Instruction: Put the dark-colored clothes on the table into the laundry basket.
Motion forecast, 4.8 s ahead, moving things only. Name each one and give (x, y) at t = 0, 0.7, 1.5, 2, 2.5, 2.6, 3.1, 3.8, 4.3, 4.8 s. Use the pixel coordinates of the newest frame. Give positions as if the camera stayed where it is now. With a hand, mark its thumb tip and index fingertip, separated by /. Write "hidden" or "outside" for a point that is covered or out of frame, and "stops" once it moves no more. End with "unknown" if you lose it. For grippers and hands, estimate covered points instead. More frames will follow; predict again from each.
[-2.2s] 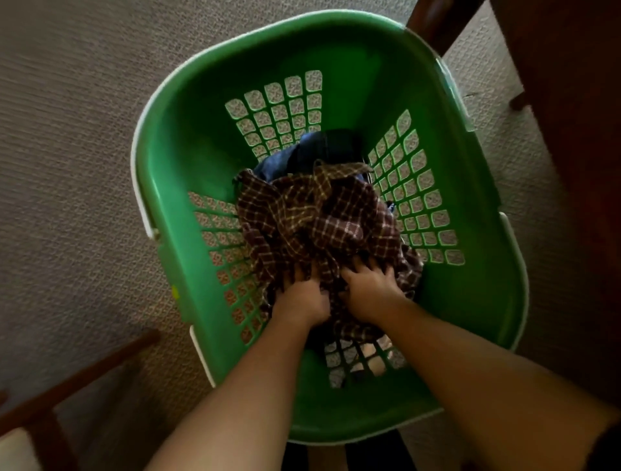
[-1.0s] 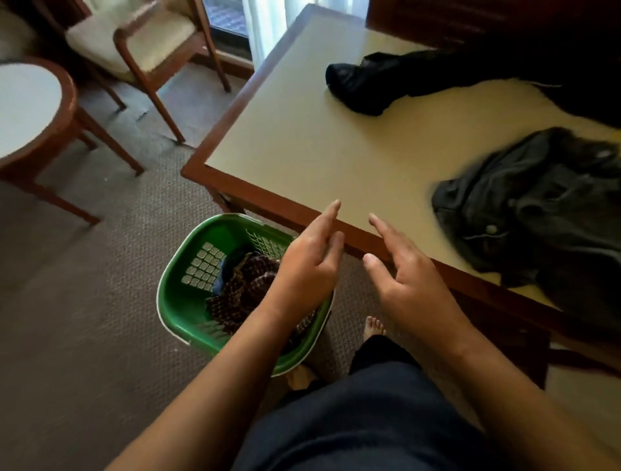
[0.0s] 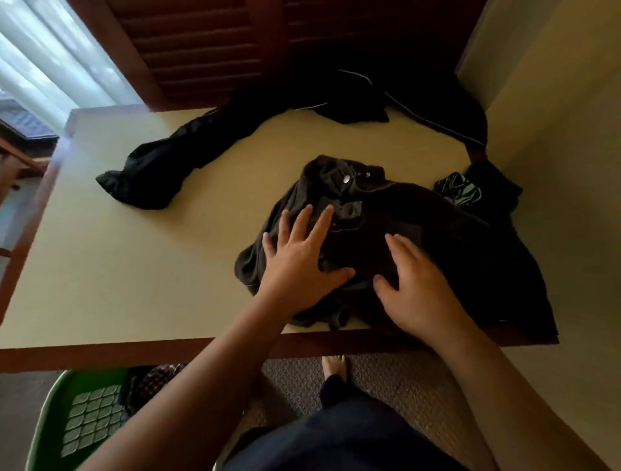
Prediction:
dark gray denim garment: (354, 238) (356, 249) (345, 251) (351, 244) (368, 242) (369, 243) (332, 240) (127, 335) outside outside
teal printed shirt: (495, 243) (495, 243) (495, 243) (495, 243) (513, 231) (508, 233) (452, 220) (217, 257) (37, 415) outside
left hand: (355, 269)/(329, 202) (333, 259)/(333, 230) (314, 258)/(308, 251) (312, 245)/(313, 244) (335, 228)/(341, 223) (334, 229)/(339, 223) (286, 236)/(298, 229) (70, 367)/(96, 341) outside outside
right hand: (374, 273)/(389, 228) (372, 282)/(375, 241) (355, 288)/(369, 238) (379, 261)/(387, 229) (440, 248)/(510, 211) (441, 250)/(508, 224) (430, 248)/(444, 223) (245, 285)/(242, 252) (116, 414)/(107, 370) outside/(77, 422)

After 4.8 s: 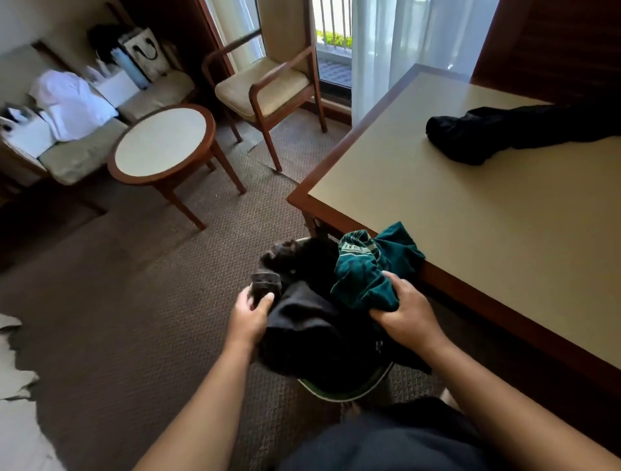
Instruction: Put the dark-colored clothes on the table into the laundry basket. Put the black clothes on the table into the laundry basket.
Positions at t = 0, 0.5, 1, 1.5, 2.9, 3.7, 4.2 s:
dark gray denim garment: (306, 316) (278, 300) (278, 300) (278, 300) hidden hidden hidden
teal printed shirt: (374, 272) (322, 293) (313, 306) (313, 306) hidden hidden hidden
black pants with white piping: (543, 126) (543, 126) (543, 126) (543, 126) (543, 126) outside outside
left hand: (277, 297)/(262, 293) (303, 300)/(314, 293) (301, 307)/(305, 300) (355, 285)/(363, 270) outside outside outside
right hand: (368, 311)/(376, 273) (334, 327)/(344, 285) (339, 310)/(345, 281) (370, 295)/(368, 269) outside outside outside

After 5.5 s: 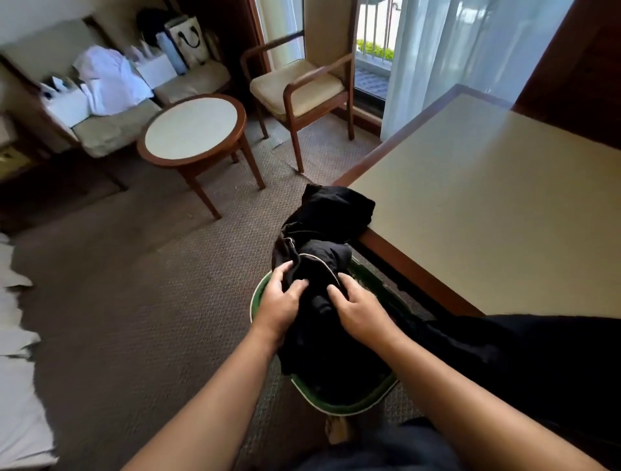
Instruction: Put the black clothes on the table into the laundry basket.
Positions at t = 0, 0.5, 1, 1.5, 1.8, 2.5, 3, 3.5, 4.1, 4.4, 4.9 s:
black pants with white piping: (325, 296) (332, 328) (360, 339) (452, 348) (448, 342) (359, 331) (333, 316) (333, 316) (330, 309) (331, 307) (325, 305)
left hand: (308, 281)/(298, 266) (319, 322)/(322, 298) (378, 314)/(382, 292) (454, 315)/(462, 295) (444, 309)/(449, 292) (364, 297)/(372, 306) (324, 303)/(315, 296) (333, 347)/(324, 319) (343, 353)/(333, 321) (343, 343)/(338, 328) (326, 318)/(315, 307)
right hand: (330, 286)/(327, 278) (345, 309)/(346, 294) (396, 317)/(399, 301) (516, 366)/(545, 329) (499, 347)/(506, 345) (373, 306)/(395, 271) (360, 325)/(369, 298) (350, 354)/(349, 319) (360, 344)/(339, 318) (353, 336)/(341, 326) (330, 294)/(332, 288)

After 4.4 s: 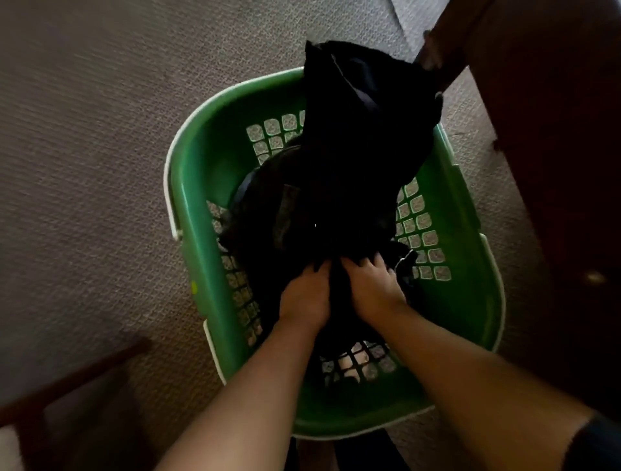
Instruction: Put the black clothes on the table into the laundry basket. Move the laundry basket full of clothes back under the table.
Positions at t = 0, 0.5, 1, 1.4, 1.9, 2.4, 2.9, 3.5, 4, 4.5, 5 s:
green laundry basket: (332, 254) (332, 254) (332, 254) (332, 254) (332, 254) (332, 254) (332, 254) (332, 254) (335, 242) (305, 212) (187, 66)
dark gray denim garment: (260, 209) (260, 209) (260, 209) (260, 209) (260, 209) (260, 209) (260, 209) (260, 209) (257, 200) (231, 164) outside
black pants with white piping: (340, 214) (344, 214) (332, 231) (326, 236) (364, 235) (364, 235) (364, 235) (364, 235) (352, 238) (322, 209) (181, 38)
left hand: (330, 281)/(332, 252) (332, 240)/(318, 204) (325, 218)/(313, 160) (319, 217)/(308, 169) (330, 236)/(328, 180) (353, 220)/(365, 155) (313, 154)/(354, 123) (266, 118)/(305, 67) (285, 129)/(304, 62) (253, 75)/(265, 76) outside
right hand: (351, 277)/(338, 250) (369, 196)/(378, 185) (340, 214)/(341, 178) (341, 213)/(340, 177) (357, 262)/(371, 225) (487, 351)/(499, 305) (400, 353)/(453, 384) (363, 365)/(404, 406) (363, 380)/(383, 427) (333, 402)/(319, 410) (136, 290)/(130, 313)

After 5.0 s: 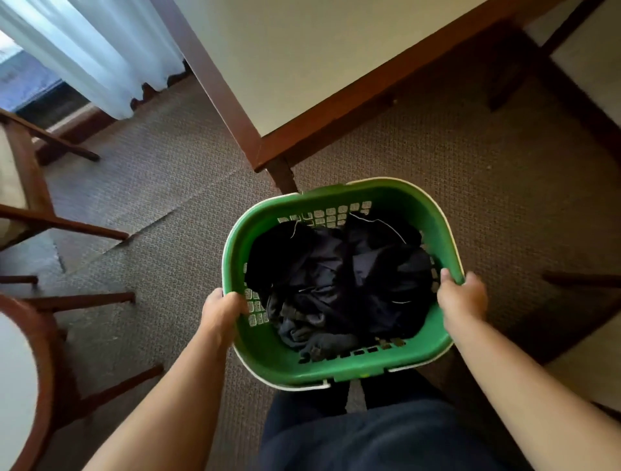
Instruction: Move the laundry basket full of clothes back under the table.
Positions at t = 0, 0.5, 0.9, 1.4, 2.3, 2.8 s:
green laundry basket: (342, 284) (263, 291) (224, 281) (183, 252) (196, 206) (198, 209)
dark gray denim garment: (309, 330) (208, 327) (164, 300) (136, 239) (163, 188) (164, 195)
black pants with white piping: (349, 274) (264, 288) (229, 279) (190, 249) (205, 211) (204, 211)
left hand: (242, 312)/(240, 302) (148, 292)/(153, 278) (114, 256)/(124, 247) (110, 199)/(119, 194) (150, 149)/(159, 142) (160, 180)/(162, 148)
right hand: (447, 269)/(455, 277) (365, 309)/(385, 320) (318, 318)/(327, 330) (254, 305)/(250, 319) (221, 275)/(230, 275) (208, 267)/(234, 281)

